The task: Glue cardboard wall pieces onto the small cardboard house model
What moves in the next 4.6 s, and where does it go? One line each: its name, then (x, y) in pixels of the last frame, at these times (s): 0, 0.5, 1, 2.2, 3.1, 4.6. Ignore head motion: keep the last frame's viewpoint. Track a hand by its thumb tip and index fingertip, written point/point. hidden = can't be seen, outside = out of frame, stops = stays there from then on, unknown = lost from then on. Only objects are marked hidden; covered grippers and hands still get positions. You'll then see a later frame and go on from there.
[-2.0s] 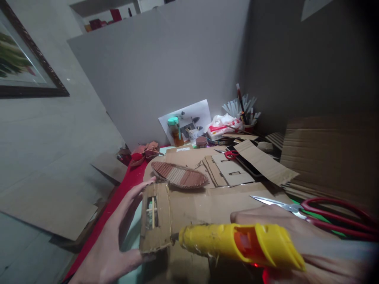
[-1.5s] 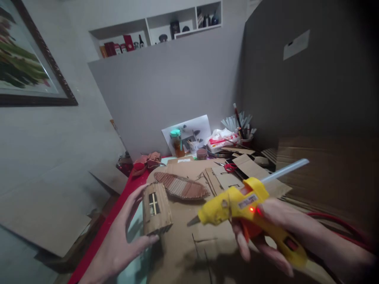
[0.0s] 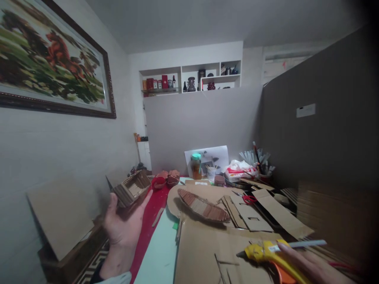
small cardboard cabin with window: (132, 189) (163, 195) (171, 202) hidden (207, 242) (203, 255)
striped cardboard boat hull: (203, 207) (203, 207) (198, 209) (219, 264) (215, 270) (212, 281)
left hand: (118, 188)/(129, 177) (162, 193)/(155, 184) (172, 200)/(161, 186) unknown

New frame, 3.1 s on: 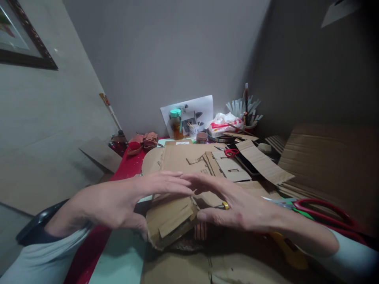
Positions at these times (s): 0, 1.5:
left hand: (153, 234)/(198, 191) (160, 241)/(166, 185)
right hand: (195, 222)/(177, 178) (192, 247)/(194, 216)

